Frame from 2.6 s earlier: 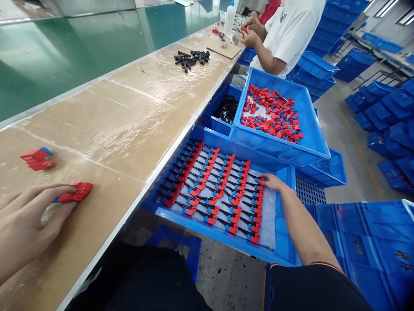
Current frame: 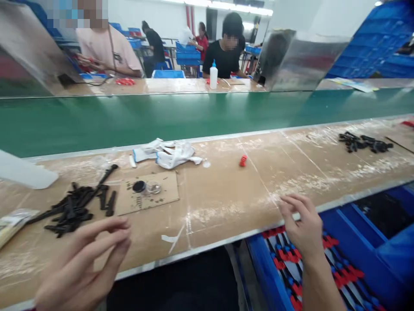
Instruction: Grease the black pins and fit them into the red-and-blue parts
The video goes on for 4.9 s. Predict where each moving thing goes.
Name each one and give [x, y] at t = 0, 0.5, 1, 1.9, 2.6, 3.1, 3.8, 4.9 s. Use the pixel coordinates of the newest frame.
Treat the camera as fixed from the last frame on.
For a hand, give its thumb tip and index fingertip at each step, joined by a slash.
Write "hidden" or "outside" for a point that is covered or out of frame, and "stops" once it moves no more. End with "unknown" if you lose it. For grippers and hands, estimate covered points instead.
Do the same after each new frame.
black plastic pin: hidden hidden hidden [100, 182] [99, 180] [113, 184] [131, 191] [134, 194]
cotton swab: hidden [157, 188] [157, 188] [152, 183] [158, 182] [160, 179] [142, 177] [136, 183]
left hand: [124, 244]/[129, 238] [33, 249]/[48, 237] [57, 209]/[70, 204] [109, 182]/[107, 178] [100, 181]/[105, 175] [113, 186]/[118, 183] [131, 192]/[133, 191] [133, 195]/[136, 193]

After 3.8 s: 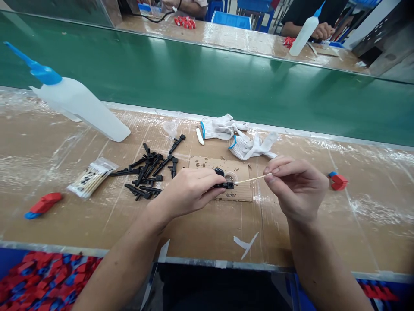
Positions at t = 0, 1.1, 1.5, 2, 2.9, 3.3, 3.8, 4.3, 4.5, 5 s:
red-and-blue plastic part: [338, 181] [338, 181] [338, 181] [338, 181] [338, 181] [338, 181] [338, 181] [338, 181] [338, 181] [293, 223]
black plastic pin: [223, 185] [224, 189] [224, 189] [224, 190] [224, 190] [223, 188] [165, 146] [162, 144] [176, 155] [260, 246]
cotton swab: [251, 179] [245, 185] [246, 185] [245, 185] [245, 187] [250, 182] [235, 177] [236, 181] stops
left hand: [224, 187]/[224, 186] [226, 191]/[225, 189] [226, 192]/[225, 189] [226, 192]/[226, 190] [226, 192]/[226, 190] [225, 190]/[225, 189] [172, 149]/[172, 145] [168, 147]/[166, 142] [178, 158]/[180, 150] [261, 251]/[270, 241]
right hand: [266, 173]/[273, 180] [254, 187]/[259, 189] [254, 187]/[260, 190] [253, 188]/[260, 191] [254, 188]/[260, 192] [263, 182]/[270, 184] [242, 180]/[241, 184] [382, 167]/[347, 177] [358, 181]/[365, 182] [299, 233]/[301, 217]

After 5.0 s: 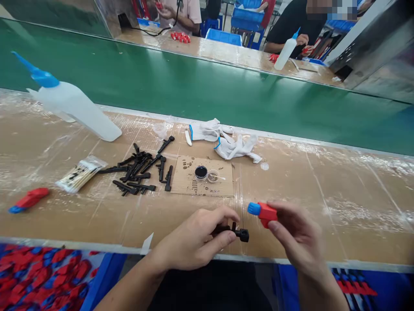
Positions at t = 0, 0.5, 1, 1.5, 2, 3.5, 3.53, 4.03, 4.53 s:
red-and-blue plastic part: [263, 213] [242, 227] [247, 230] [247, 235] [240, 244] [225, 255] [226, 256] [220, 251] [226, 244]
black plastic pin: [232, 232] [222, 237] [227, 239] [225, 238] [212, 257] [204, 269] [204, 271] [196, 260] [199, 259]
left hand: [232, 236]/[241, 227] [227, 239]/[237, 220] [232, 243]/[238, 222] [233, 245]/[238, 224] [239, 285]/[238, 230] [228, 284]/[228, 245] [228, 286]/[228, 246] [221, 284]/[222, 240] [212, 273]/[211, 231]
right hand: [268, 222]/[269, 207] [248, 237]/[241, 218] [234, 247]/[241, 220] [234, 246]/[240, 228] [226, 276]/[235, 229] [205, 271]/[224, 249] [204, 272]/[225, 251] [202, 268]/[220, 251] [216, 276]/[223, 223]

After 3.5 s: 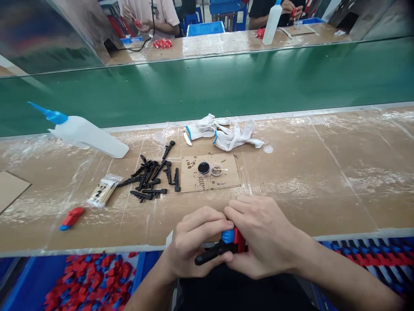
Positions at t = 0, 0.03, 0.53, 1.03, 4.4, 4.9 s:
red-and-blue plastic part: [234, 238] [235, 239] [229, 235] [228, 226] hidden outside
black plastic pin: [215, 252] [217, 253] [208, 246] [205, 243] hidden hidden
left hand: [237, 261]/[234, 228] [237, 263]/[234, 228] [230, 262]/[228, 224] [219, 253]/[214, 217] unknown
right hand: [219, 254]/[235, 233] [218, 256]/[235, 235] [217, 252]/[232, 236] [224, 255]/[222, 208] unknown

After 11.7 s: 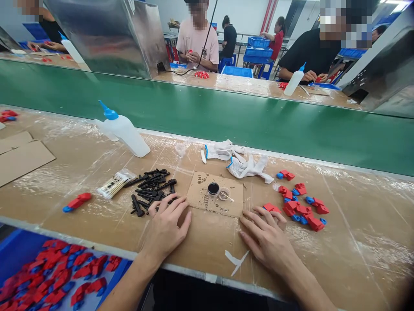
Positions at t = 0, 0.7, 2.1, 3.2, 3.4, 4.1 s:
cotton swab: [227, 197] [227, 197] [239, 204] [247, 183] [242, 187] [238, 193]
black plastic pin: hidden hidden [198, 173] [218, 194] stops
left hand: [188, 210]/[190, 205] [164, 197]/[179, 196] [203, 175]/[202, 173] [222, 196]/[225, 193] [223, 198]/[225, 196] [223, 200]/[225, 197]
right hand: [243, 230]/[239, 220] [252, 225]/[249, 211] [244, 197]/[250, 200] [253, 175]/[262, 179] [246, 179]/[254, 182] [236, 194]/[232, 189]

